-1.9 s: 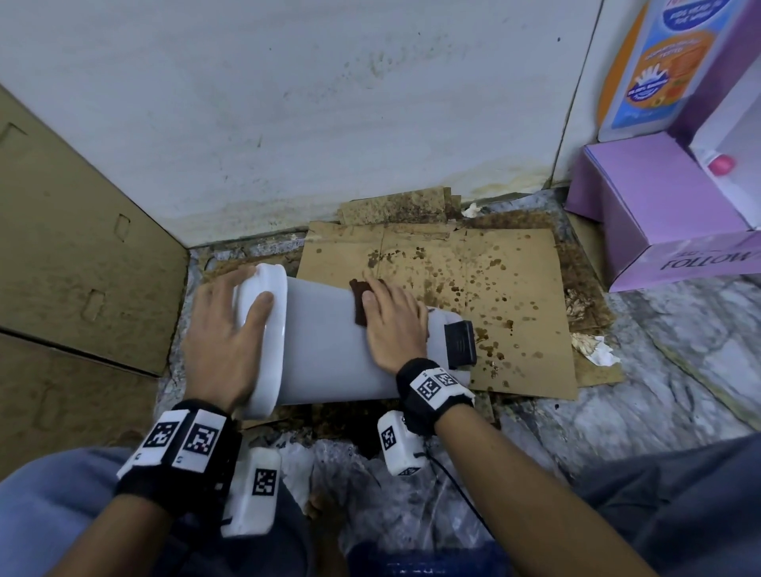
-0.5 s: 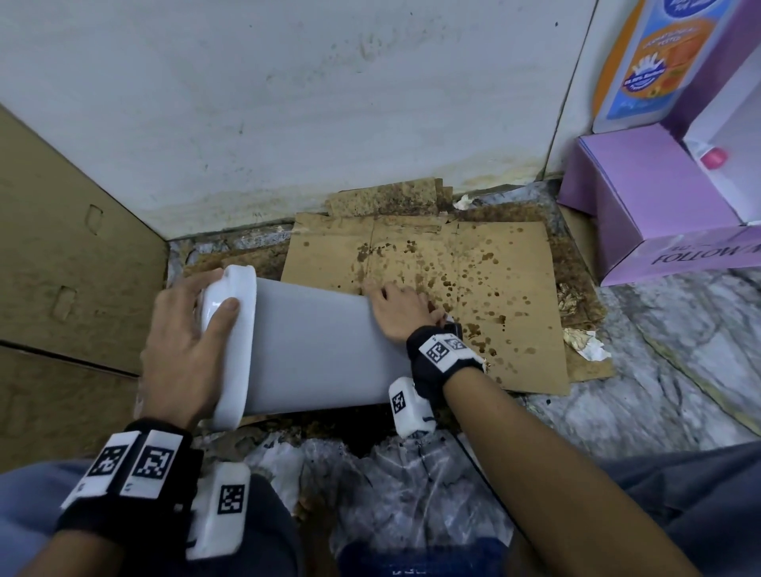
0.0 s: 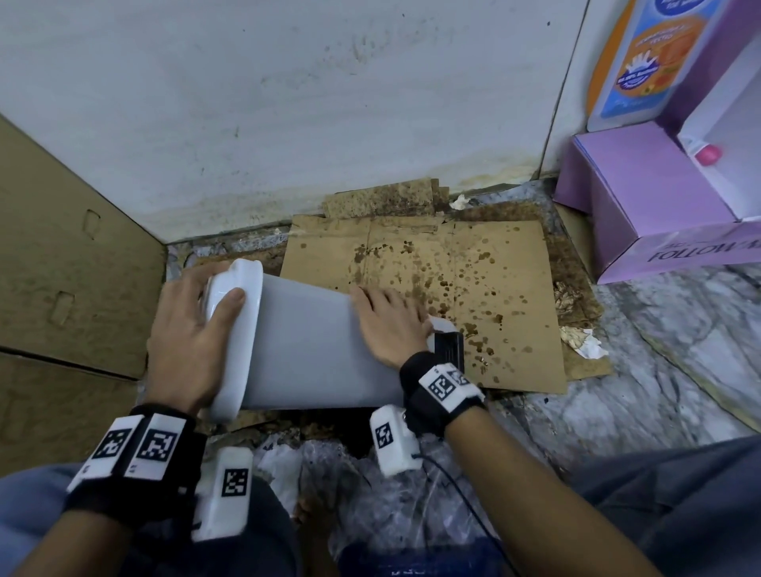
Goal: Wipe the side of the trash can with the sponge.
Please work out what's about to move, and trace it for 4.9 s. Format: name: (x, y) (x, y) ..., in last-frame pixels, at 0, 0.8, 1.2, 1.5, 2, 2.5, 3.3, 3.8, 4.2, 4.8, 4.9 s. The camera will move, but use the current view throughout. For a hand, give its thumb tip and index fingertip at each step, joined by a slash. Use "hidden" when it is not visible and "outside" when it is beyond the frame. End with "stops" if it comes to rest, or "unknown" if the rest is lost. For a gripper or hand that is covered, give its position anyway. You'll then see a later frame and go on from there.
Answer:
grey pedal trash can with white lid: (319, 343) (317, 334) (317, 320) (313, 315) (321, 317) (327, 325) (326, 361) (325, 360) (336, 363) (342, 320) (339, 289)
flat brown sponge: hidden (365, 291) (369, 318) (385, 326) (390, 317) (381, 243) (311, 268) (306, 263) (345, 264) (410, 284) (410, 269)
left hand: (232, 293)/(226, 267) (238, 276)/(230, 255) (232, 250)/(228, 237) (227, 237)/(225, 229) (237, 234)/(234, 223) (278, 255)/(271, 227) (289, 337)/(246, 245) (246, 365)/(207, 317) (267, 349)/(237, 292) (293, 336)/(274, 249) (288, 318)/(272, 230)
right hand: (359, 287)/(356, 290) (374, 293)/(367, 297) (362, 337)/(359, 303) (382, 348)/(380, 313) (391, 335)/(391, 303) (392, 244)/(378, 207) (282, 294)/(267, 259) (270, 294)/(263, 256) (313, 312)/(307, 249) (356, 313)/(368, 237) (356, 300)/(373, 219)

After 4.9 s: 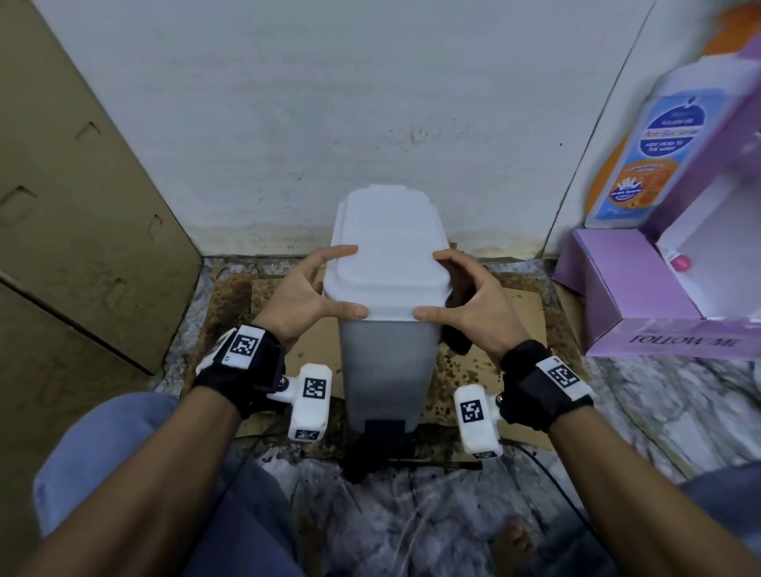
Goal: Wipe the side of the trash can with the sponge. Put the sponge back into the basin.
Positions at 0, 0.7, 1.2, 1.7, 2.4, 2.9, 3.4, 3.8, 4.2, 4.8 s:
grey pedal trash can with white lid: (388, 309) (395, 265) (397, 280) (394, 282) (388, 288) stops
flat brown sponge: (458, 297) (449, 273) (447, 298) (442, 310) (433, 313) (438, 315) (596, 347) (719, 462) outside outside
left hand: (365, 316)/(358, 253) (380, 296)/(367, 246) (380, 327)/(369, 274) (375, 338)/(363, 284) (403, 296)/(405, 288) (419, 303)/(423, 282) (565, 328)/(598, 310) (679, 434)/(706, 428) (704, 564)/(750, 563) outside
right hand: (416, 312)/(433, 258) (413, 291)/(430, 247) (412, 323)/(430, 275) (409, 335)/(426, 285) (408, 339)/(423, 285) (427, 349)/(437, 287) (630, 359)/(628, 336) (740, 489)/(740, 465) outside outside

